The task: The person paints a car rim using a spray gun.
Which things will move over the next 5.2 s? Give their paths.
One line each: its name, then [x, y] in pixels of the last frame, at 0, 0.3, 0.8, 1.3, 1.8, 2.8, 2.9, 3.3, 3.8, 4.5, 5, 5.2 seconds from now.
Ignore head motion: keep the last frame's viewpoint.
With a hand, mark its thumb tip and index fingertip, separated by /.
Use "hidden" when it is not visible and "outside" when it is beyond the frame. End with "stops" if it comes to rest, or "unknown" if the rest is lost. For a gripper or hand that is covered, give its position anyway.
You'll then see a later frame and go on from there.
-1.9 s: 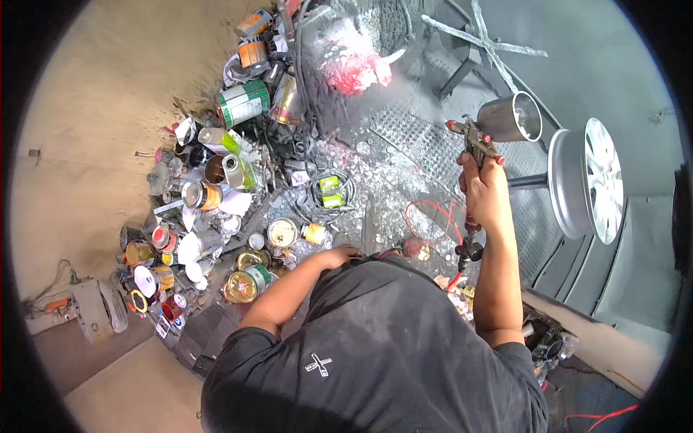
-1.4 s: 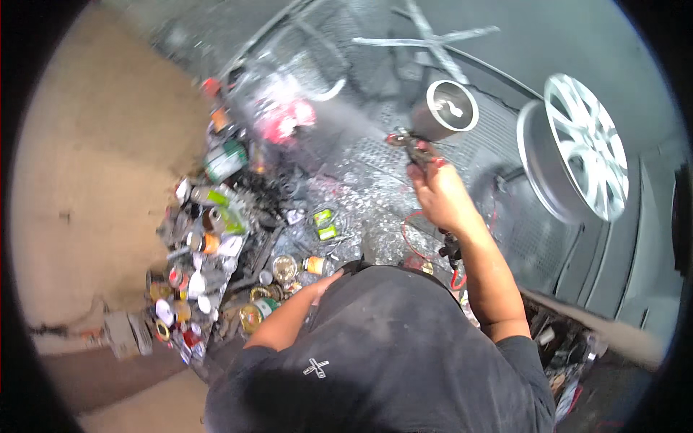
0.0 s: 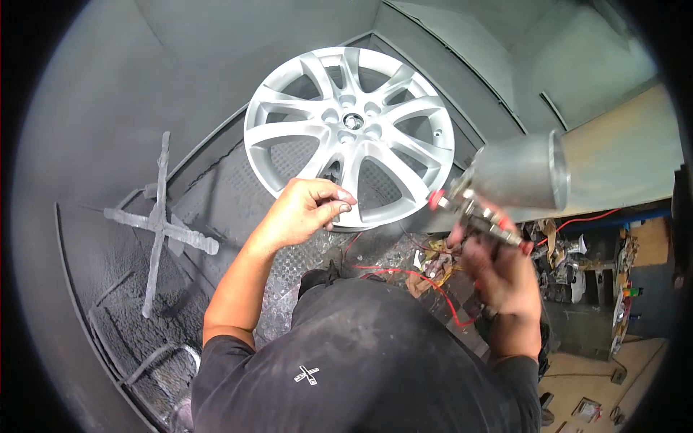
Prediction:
metal spray gun with cup: [487, 211] [544, 181] [484, 255] [539, 202] [470, 250] [321, 245] [315, 237] [296, 213] [305, 206] [333, 204] [354, 197] [357, 197]
silver car rim: [350, 135] [350, 135] [350, 135] [350, 135] [350, 135] [350, 135] [350, 135] [350, 135] [350, 135] [288, 172] [288, 159] [306, 165]
red air hose: [422, 277] [441, 266] [445, 273] [443, 268] [455, 299] [392, 242] [385, 239] [368, 226] [367, 222] [373, 220] [378, 224] [379, 223]
left hand: [344, 207]/[350, 204] [398, 309]/[414, 300] [384, 285]/[402, 285] [390, 293]/[384, 294] [446, 267]/[446, 259] [329, 240]/[319, 231] [322, 230]/[314, 224] [299, 205]/[295, 201] [301, 188]/[298, 181] [286, 232]/[274, 228] [283, 215]/[276, 208] [301, 227]/[294, 225]
right hand: [471, 252]/[469, 202] [524, 203]/[527, 186] [473, 288]/[471, 262] [516, 221]/[516, 210] [465, 266]/[464, 254] [330, 257]/[324, 253] [323, 247]/[316, 243] [302, 226]/[295, 219] [309, 218]/[309, 207] [333, 215]/[331, 204] [353, 207]/[346, 201] [356, 207]/[349, 201]

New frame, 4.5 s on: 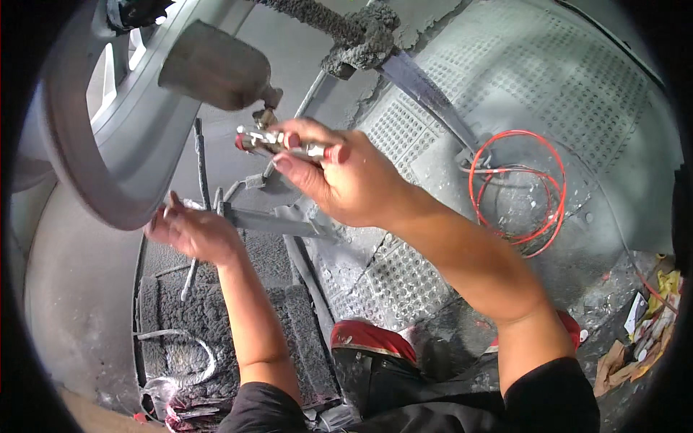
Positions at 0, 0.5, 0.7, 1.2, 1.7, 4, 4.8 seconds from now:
metal spray gun with cup: [265, 130] [277, 67] [278, 60] [287, 55] [279, 55] [335, 45] [297, 71]
silver car rim: [114, 108] [114, 91] [108, 84] [108, 89] [100, 92] [121, 93] [101, 98]
red air hose: [518, 193] [529, 210] [538, 206] [537, 195] [537, 202] [530, 177] [538, 185]
left hand: [163, 218]/[152, 209] [165, 182]/[162, 172] [153, 204]/[158, 201] [170, 214]/[161, 175] [161, 228]/[157, 182] [157, 307]/[137, 221] [153, 265]/[146, 197]
right hand: [278, 167]/[279, 133] [284, 109]/[273, 98] [279, 104]/[263, 91] [287, 101]/[281, 90] [280, 94]/[285, 93] [328, 72]/[320, 67] [309, 106]/[303, 100]

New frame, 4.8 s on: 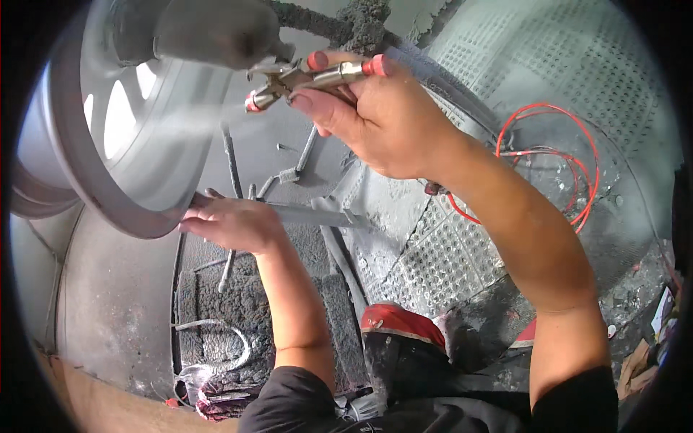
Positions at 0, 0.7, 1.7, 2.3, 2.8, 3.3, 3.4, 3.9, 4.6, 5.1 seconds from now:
metal spray gun with cup: [284, 74] [308, 76] [305, 79] [289, 87] [288, 72] [293, 72] [287, 76] [290, 71] [305, 63] [317, 56]
silver car rim: [119, 119] [127, 107] [124, 109] [119, 120] [121, 117] [128, 114] [119, 122] [118, 114] [141, 118] [147, 116]
red air hose: [548, 165] [553, 154] [553, 152] [549, 157] [548, 158] [543, 158] [540, 160] [542, 159] [531, 156] [534, 156]
left hand: [179, 257]/[171, 199] [218, 379]/[149, 295] [238, 384]/[153, 319] [178, 313]/[145, 250] [183, 336]/[141, 263] [215, 364]/[143, 289] [188, 256]/[170, 207] [189, 254]/[172, 207] [196, 346]/[153, 246] [195, 354]/[144, 259]
right hand: [297, 106]/[296, 98] [323, 106]/[330, 102] [318, 112]/[315, 108] [301, 118]/[305, 93] [300, 111]/[306, 83] [305, 111]/[298, 97] [293, 115]/[287, 100] [294, 105]/[296, 98] [314, 95]/[317, 86] [315, 85]/[320, 81]

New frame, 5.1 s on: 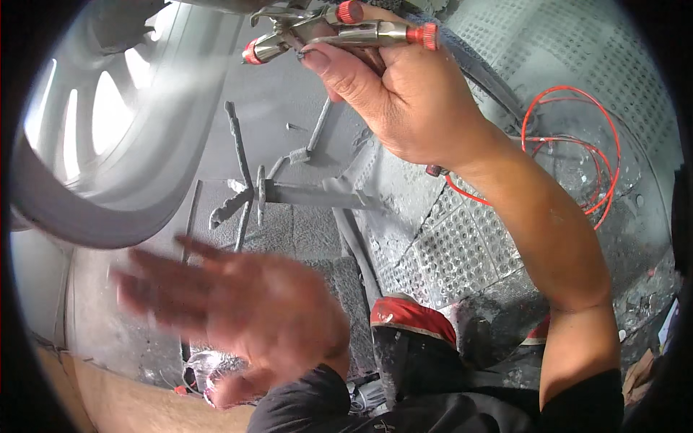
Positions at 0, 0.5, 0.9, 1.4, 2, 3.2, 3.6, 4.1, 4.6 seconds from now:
metal spray gun with cup: [301, 30] [284, 48] [292, 75] [313, 54] outside hidden hidden hidden hidden
silver car rim: [117, 121] [107, 126] [95, 129] [101, 127] hidden hidden [53, 102] [60, 89] hidden
red air hose: [571, 154] [567, 150] [570, 151] [568, 149] [606, 157] hidden hidden outside outside
left hand: [188, 372]/[128, 276] [200, 392]/[125, 303] [193, 340]/[141, 265] [202, 372]/[136, 273] [156, 232]/[135, 210] [164, 222]/[104, 203] [217, 165]/[187, 157] [247, 147]/[195, 159] [245, 196]/[177, 196]
right hand: [298, 65]/[308, 60] [289, 93]/[295, 84] [305, 109]/[306, 107] [323, 90]/[322, 90] [433, 9]/outside unknown

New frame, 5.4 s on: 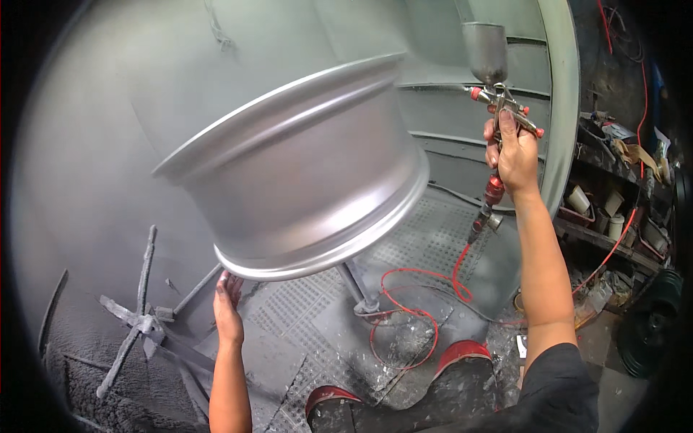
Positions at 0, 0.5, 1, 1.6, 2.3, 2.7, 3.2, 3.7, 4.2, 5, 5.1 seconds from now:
metal spray gun with cup: [498, 100] [503, 95] [509, 62] [558, 314] hidden outside outside [573, 306] [560, 17] outside outside
silver car rim: [301, 171] [298, 167] [287, 163] stops
red air hose: [412, 309] [392, 274] [417, 138] [332, 167] [318, 290] [337, 303] [612, 315] [652, 293] [368, 90] outside outside
left hand: [216, 284]/[227, 270] [211, 232]/[232, 232] [259, 352]/[280, 352] [158, 324]/[223, 248] unknown
right hand: [507, 109]/[489, 114] [506, 103]/[491, 107] [506, 78]/[503, 105] outside/[526, 379] unknown

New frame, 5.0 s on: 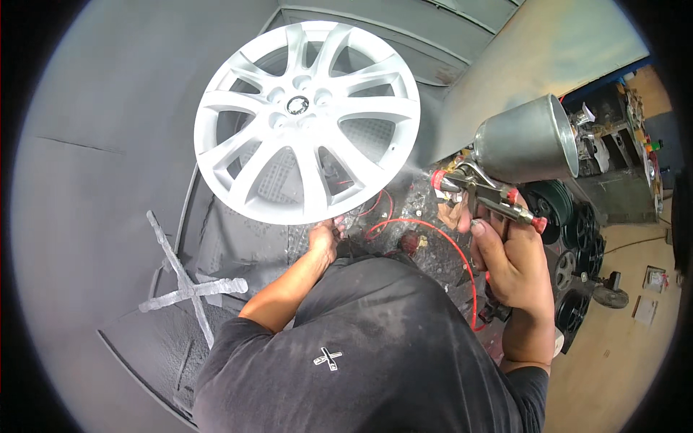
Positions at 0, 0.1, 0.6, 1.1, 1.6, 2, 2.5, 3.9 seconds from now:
metal spray gun with cup: [482, 182] [485, 178] [538, 176] [541, 135] [463, 149] [437, 149] [460, 165] [392, 180]
silver car rim: [305, 121] [306, 119] [306, 119] [306, 120] [301, 125] [291, 133] [281, 146] [265, 165]
red air hose: [428, 225] [436, 224] [445, 236] [446, 235] [423, 227] [396, 223] [391, 244] [347, 255]
left hand: [328, 216]/[336, 216] [329, 216]/[337, 215] [334, 214]/[341, 214] [326, 217]/[334, 217] [298, 223]/[303, 221] [264, 219]/[266, 216] [295, 231]/[306, 232] [281, 238]/[288, 237]
right hand: [480, 222]/[479, 208] [483, 216]/[482, 206] [525, 203]/[521, 208] [528, 159]/[527, 154] [462, 187]/[460, 166] [428, 182]/[431, 165] [447, 188]/[457, 166] [382, 200]/[390, 183]

